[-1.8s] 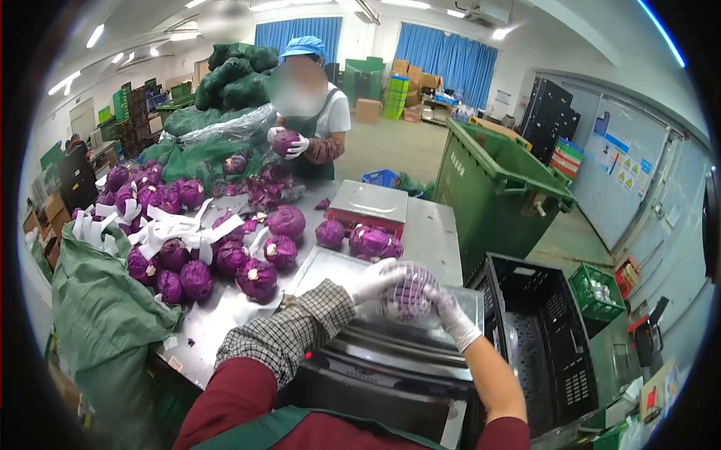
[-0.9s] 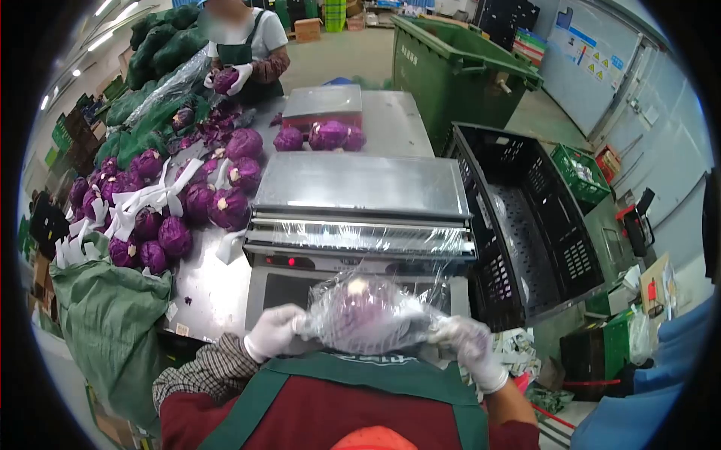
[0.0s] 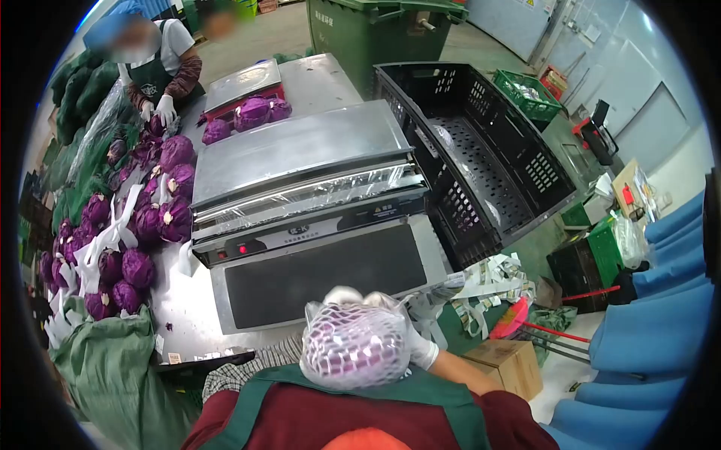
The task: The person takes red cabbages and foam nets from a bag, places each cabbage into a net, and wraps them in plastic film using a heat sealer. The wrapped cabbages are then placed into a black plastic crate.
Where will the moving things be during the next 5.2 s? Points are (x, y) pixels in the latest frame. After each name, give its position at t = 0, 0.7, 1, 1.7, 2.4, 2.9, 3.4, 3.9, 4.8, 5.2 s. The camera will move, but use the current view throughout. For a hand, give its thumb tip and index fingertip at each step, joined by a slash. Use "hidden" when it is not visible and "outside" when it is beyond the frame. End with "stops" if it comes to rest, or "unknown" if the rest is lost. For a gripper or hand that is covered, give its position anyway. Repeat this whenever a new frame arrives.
red cabbage in white foam net: (355, 344) (535, 154) (507, 185) hidden hidden hidden hidden hidden hidden hidden
red cabbage: (175, 219) (175, 219) (175, 219) (175, 219) (175, 219) (175, 219) (175, 219) (175, 219) (180, 218) (131, 245)
white foam net sleeve: hidden hidden hidden hidden (105, 230) (143, 262) (111, 271) (132, 248) (191, 225) (143, 254)
clear plastic film sheet: (355, 344) (526, 161) (506, 187) hidden hidden hidden hidden hidden hidden hidden
left hand: (351, 308)/(361, 291) (454, 156)/(483, 175) (304, 256)/(333, 245) (144, 290)/(141, 289) (100, 248)/(101, 246) (112, 260)/(111, 252) (107, 253)/(110, 245) (102, 240)/(111, 226) (159, 235)/(173, 231) (122, 243)/(139, 232)
right hand: (369, 317)/(360, 309) (564, 148)/(523, 131) (517, 170)/(511, 171) (492, 122)/(487, 118) (91, 247)/(86, 230) (116, 259)/(116, 245) (107, 221)/(111, 221) (121, 199)/(120, 202) (188, 192)/(201, 196) (121, 228)/(130, 230)

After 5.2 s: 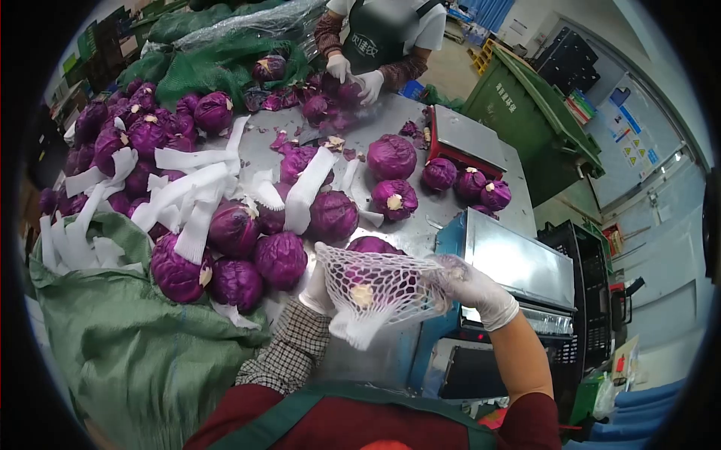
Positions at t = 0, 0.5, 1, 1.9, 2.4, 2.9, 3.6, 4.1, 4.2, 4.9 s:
red cabbage: (370, 273) (405, 344) (503, 376) (548, 312) (556, 265) (546, 271) (550, 278) (550, 278) (549, 278) (506, 382)
white foam net sleeve: (374, 290) (395, 335) (488, 376) (543, 317) (555, 266) (546, 273) (560, 283) (560, 283) (557, 282) (514, 385)
clear plastic film sheet: hidden hidden hidden hidden hidden hidden (536, 321) (576, 290) (567, 289) (534, 374)
left hand: (322, 243)/(369, 253) (376, 337)/(414, 317) (478, 376)/(505, 347) (560, 340)/(559, 312) (557, 267)/(546, 270) (557, 275)/(551, 245) (509, 319)/(488, 315) (571, 285)/(572, 248) (561, 307)/(577, 260) (521, 374)/(515, 376)
right hand: (424, 274)/(414, 275) (475, 303)/(442, 305) (555, 380)/(535, 383) (580, 329)/(572, 334) (591, 262)/(570, 250) (574, 271)/(561, 250) (566, 323)/(570, 324) (598, 288)/(595, 275) (573, 300)/(578, 268) (549, 396)/(539, 387)

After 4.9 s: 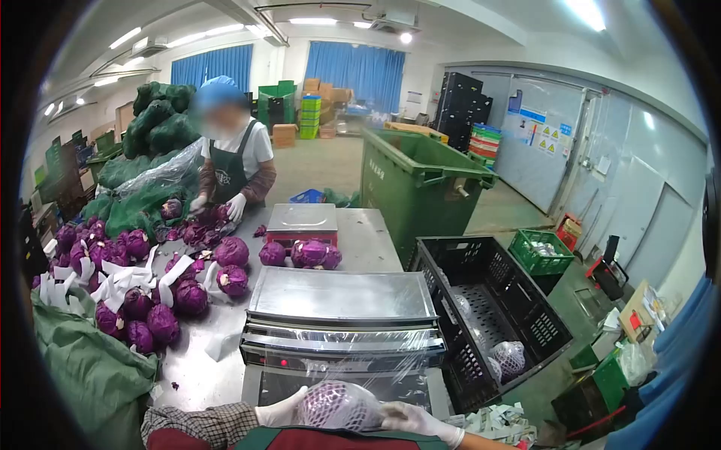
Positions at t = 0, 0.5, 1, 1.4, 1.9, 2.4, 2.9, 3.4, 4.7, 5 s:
red cabbage: (338, 409) (337, 423) outside (355, 446) (522, 299) (491, 332) hidden hidden hidden hidden
white foam net sleeve: (338, 409) (339, 424) outside (360, 447) (524, 300) (492, 332) hidden hidden hidden hidden
white foam net sleeve: (172, 276) (172, 276) (172, 276) (172, 276) (172, 276) (172, 276) (172, 276) (177, 268) (193, 331) (181, 330)
clear plastic film sheet: (344, 391) (347, 429) outside (382, 449) (545, 296) (492, 334) hidden hidden hidden hidden
left hand: (309, 387)/(330, 398) (275, 409)/(276, 417) (326, 438)/(328, 430) (369, 417)/(389, 418) (427, 360)/(445, 363) (279, 419)/(296, 415) (156, 337)/(153, 334) (167, 277)/(165, 275) (174, 286)/(176, 278) (191, 280)/(194, 276)
right hand: (385, 418)/(377, 411) (430, 399)/(421, 412) (339, 443)/(334, 434) (422, 433)/(407, 419) (531, 294)/(524, 286) (488, 329)/(493, 314) (491, 295)/(487, 290) (280, 306)/(293, 307) (175, 281)/(177, 281) (187, 274)/(190, 275)

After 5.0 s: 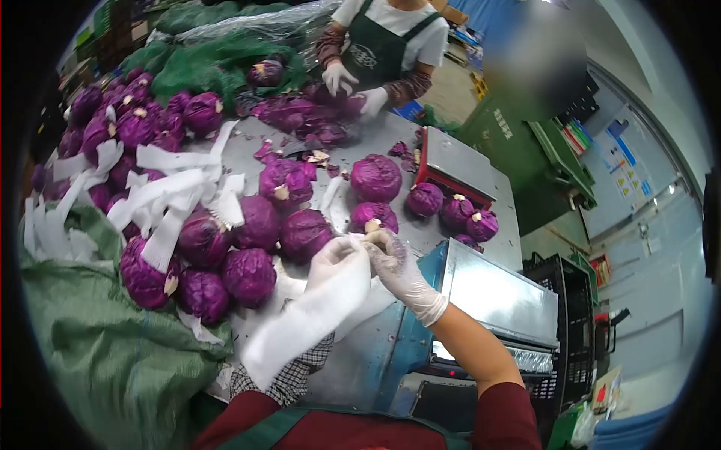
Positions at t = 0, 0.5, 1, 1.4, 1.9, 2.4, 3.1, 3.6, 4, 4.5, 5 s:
red cabbage: (373, 220) (373, 220) (373, 220) (373, 220) (370, 225) (414, 314) (540, 341) (539, 314) (542, 313) (542, 313) (559, 352)
white foam net sleeve: (309, 317) (393, 177) (392, 202) (401, 224) (383, 240) (419, 315) (534, 325) (530, 308) (542, 310) (542, 310) (559, 352)
clear plastic film sheet: hidden hidden hidden hidden hidden hidden hidden hidden (523, 360) (580, 334) (557, 356)
left hand: (360, 249)/(360, 238) (331, 143)/(344, 142) (341, 184)/(355, 179) (372, 231)/(376, 233) (335, 223)/(359, 229) (441, 337)/(444, 295) (546, 351)/(549, 330) (532, 280)/(519, 280) (484, 351)/(463, 349) (575, 305)/(574, 294) (567, 350)/(550, 334)
right hand: (366, 245)/(366, 246) (408, 177)/(399, 181) (406, 206)/(404, 203) (407, 184)/(397, 191) (407, 215)/(399, 226) (501, 320)/(477, 345) (567, 315)/(560, 316) (556, 295)/(545, 283) (559, 356)/(563, 360) (614, 328)/(610, 326) (578, 351)/(558, 336)

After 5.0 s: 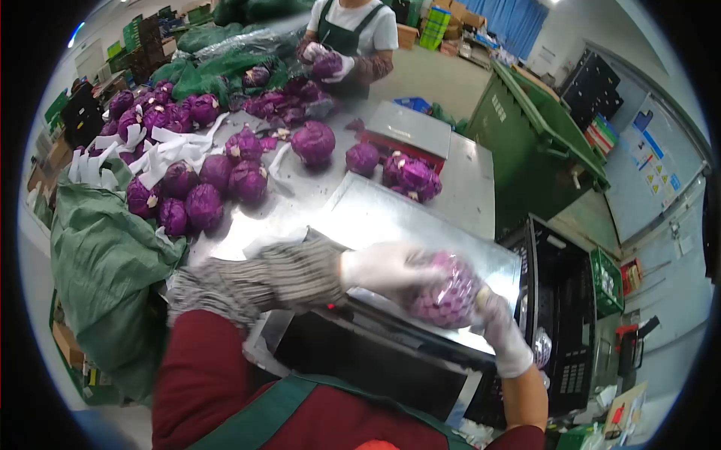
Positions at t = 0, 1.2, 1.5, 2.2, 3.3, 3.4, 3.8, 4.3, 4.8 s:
red cabbage: (444, 290) (355, 403) (355, 438) (295, 136) (387, 110) (387, 110) (385, 112) (517, 264) (566, 304)
white foam net sleeve: (444, 290) (355, 403) (355, 438) (296, 136) (387, 110) (387, 110) (385, 112) (517, 264) (566, 304)
clear plastic film sheet: (439, 295) (355, 402) (355, 438) (295, 135) (387, 110) (387, 110) (385, 112) (517, 264) (566, 304)
left hand: (438, 277)/(432, 263) (335, 403)/(340, 401) (371, 402)/(383, 364) (275, 132)/(297, 130) (399, 95)/(387, 70) (399, 91)/(384, 65) (387, 116)/(386, 103) (498, 262)/(516, 212) (331, 154)/(326, 159)
right hand: (477, 293)/(457, 274) (359, 422)/(356, 411) (377, 413)/(360, 391) (342, 287)/(348, 267) (405, 398)/(402, 395) (407, 400)/(403, 397) (416, 393)/(415, 393) (540, 287)/(549, 261) (575, 302)/(579, 305)

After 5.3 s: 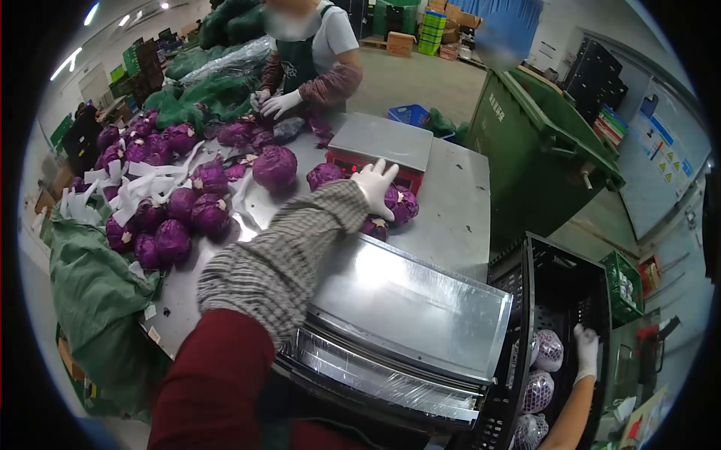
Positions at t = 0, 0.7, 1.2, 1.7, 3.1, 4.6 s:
small red cabbage: (391, 200) (328, 277) (315, 276) (295, 280) stops
small dark red cabbage: (404, 207) (384, 208) (363, 209) (359, 274) (324, 322) (324, 322)
white foam net sleeve: (234, 280) (234, 280) (234, 280) (234, 280) (289, 435) (376, 242)
left hand: (388, 217)/(393, 164) (298, 307)/(324, 250) (290, 308)/(301, 237) (267, 304)/(275, 232) (196, 409)/(194, 398) (278, 264)/(271, 250)
right hand: (576, 330)/(579, 334) (351, 222)/(366, 224) (352, 212)/(363, 186) (345, 272)/(370, 236) (219, 411)/(219, 394) (437, 242)/(425, 241)

